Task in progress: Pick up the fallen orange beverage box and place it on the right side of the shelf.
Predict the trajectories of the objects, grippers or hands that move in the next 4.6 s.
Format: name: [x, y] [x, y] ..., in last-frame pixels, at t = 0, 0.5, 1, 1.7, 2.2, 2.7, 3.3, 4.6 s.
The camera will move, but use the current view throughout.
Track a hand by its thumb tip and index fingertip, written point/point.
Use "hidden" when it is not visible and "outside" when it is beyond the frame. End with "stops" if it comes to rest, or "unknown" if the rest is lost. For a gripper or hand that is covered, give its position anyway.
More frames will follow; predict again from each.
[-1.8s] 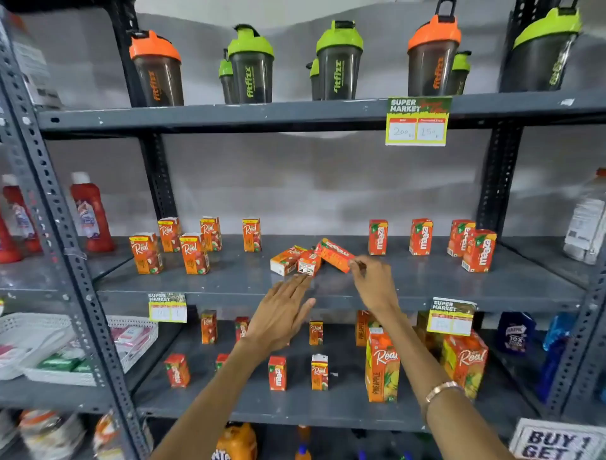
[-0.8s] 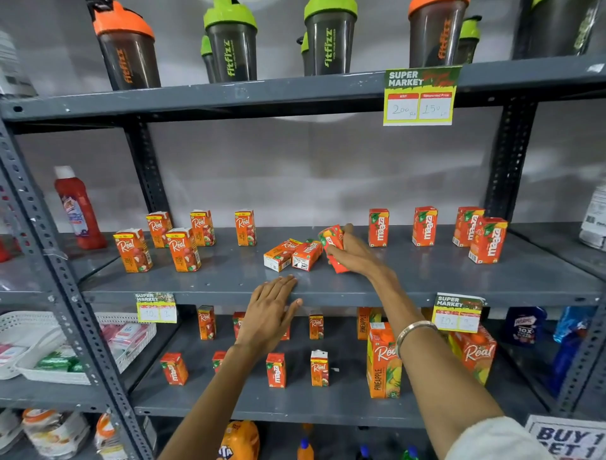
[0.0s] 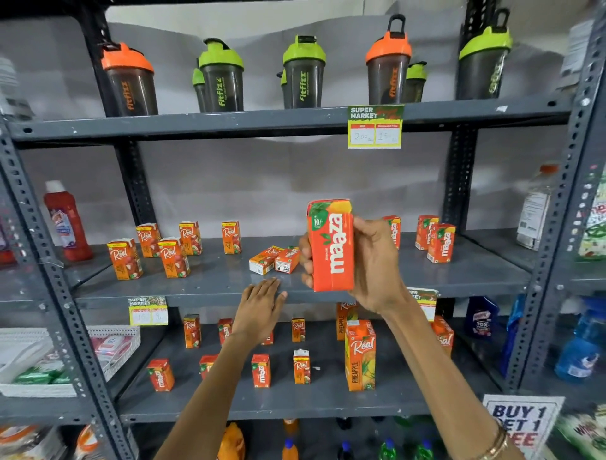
orange Maaza juice box: [331, 245] [378, 261] [402, 248] stops
orange Maaza juice box: [288, 259] [288, 259] [288, 259] [288, 259] [287, 261] [292, 266] [267, 238] [356, 253]
left hand: [283, 292]/[278, 279] [287, 298]/[277, 280] [296, 301]/[279, 282] [275, 296]/[258, 277] [233, 298]/[224, 280] [232, 300]/[223, 280] [233, 301]/[222, 279] [236, 296]/[224, 281]
right hand: [351, 218]/[311, 231] [378, 252]/[376, 245] [403, 245]/[401, 240] [336, 260]/[332, 258] [277, 253]/[302, 256] [278, 269]/[296, 257] [278, 225]/[267, 217] [355, 251]/[358, 243]

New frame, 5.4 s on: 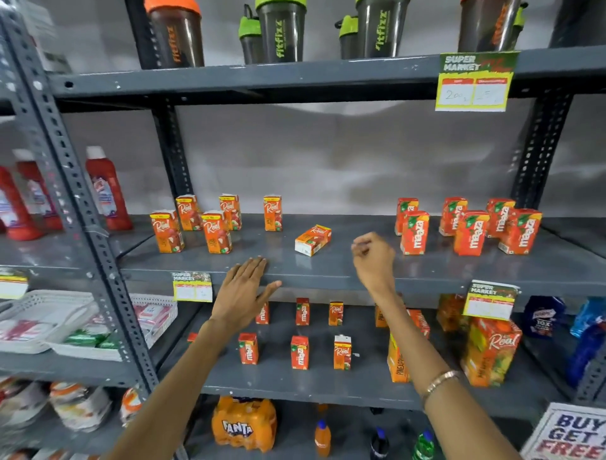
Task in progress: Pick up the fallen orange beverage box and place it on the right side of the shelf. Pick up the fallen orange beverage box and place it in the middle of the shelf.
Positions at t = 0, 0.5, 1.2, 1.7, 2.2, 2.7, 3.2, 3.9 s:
orange Real litchi juice box: [312, 240] [309, 240] [278, 226] [237, 205] [231, 239] [265, 237] [261, 231] [262, 231]
left hand: [277, 281]/[264, 258] [230, 277]/[222, 256] [230, 278]/[220, 257] [225, 269]/[221, 256] [215, 277]/[209, 263] [227, 273]/[222, 257] [225, 270]/[222, 256] [216, 248]/[213, 239]
right hand: [357, 248]/[356, 244] [299, 234]/[327, 241] [275, 217]/[278, 215] [261, 195]/[207, 191] [223, 233]/[233, 226] [265, 240]/[268, 230] [258, 233]/[267, 222] [261, 251]/[268, 235]

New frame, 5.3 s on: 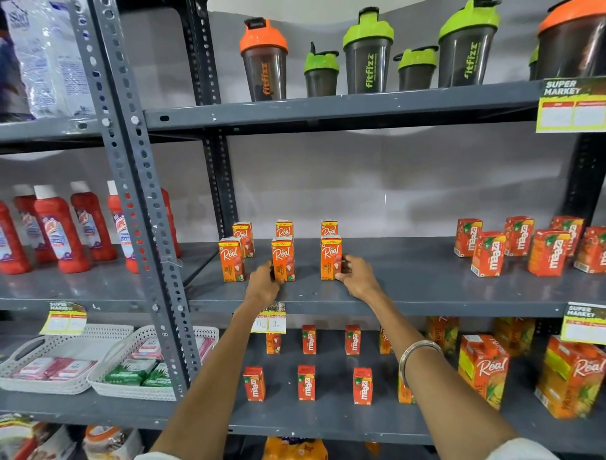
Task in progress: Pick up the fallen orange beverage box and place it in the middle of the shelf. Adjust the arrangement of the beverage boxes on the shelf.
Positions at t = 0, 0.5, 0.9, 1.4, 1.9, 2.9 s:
left hand: [282, 279]/[279, 270] [354, 272]/[351, 257] [504, 270]/[480, 248] [490, 278]/[468, 262] [497, 265]/[477, 253] [490, 268]/[475, 254]
right hand: [333, 277]/[335, 262] [402, 277]/[404, 263] [550, 267]/[568, 248] [562, 273]/[558, 257] [561, 270]/[558, 256] [554, 270]/[553, 254]

